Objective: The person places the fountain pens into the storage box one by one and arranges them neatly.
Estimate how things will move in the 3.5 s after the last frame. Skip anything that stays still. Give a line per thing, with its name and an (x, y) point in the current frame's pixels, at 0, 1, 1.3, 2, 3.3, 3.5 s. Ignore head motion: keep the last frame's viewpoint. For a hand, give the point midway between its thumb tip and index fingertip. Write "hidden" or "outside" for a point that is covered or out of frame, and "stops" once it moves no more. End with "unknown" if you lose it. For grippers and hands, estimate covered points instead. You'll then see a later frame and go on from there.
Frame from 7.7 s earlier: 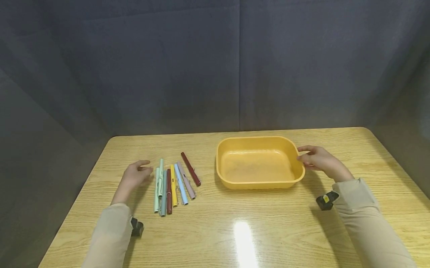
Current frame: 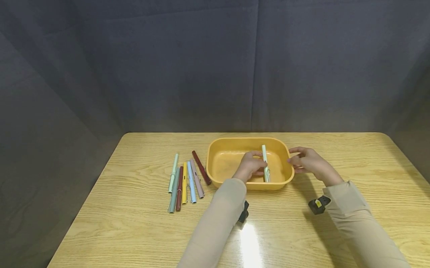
left hand: (264, 159) (266, 165) (268, 167) (268, 167) (260, 161) (256, 156)

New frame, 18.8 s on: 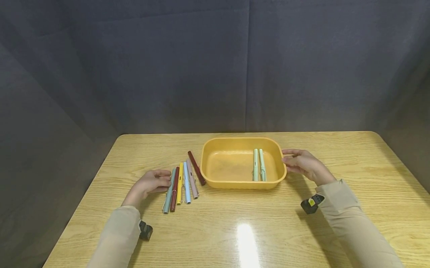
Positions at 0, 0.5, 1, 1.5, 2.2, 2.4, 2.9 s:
gray-teal fountain pen: (170, 191) (170, 191) (170, 190) (168, 188) (170, 175) (172, 172) (179, 165)
left hand: (175, 176) (176, 177) (176, 176) (174, 174) (173, 161) (174, 158) (182, 151)

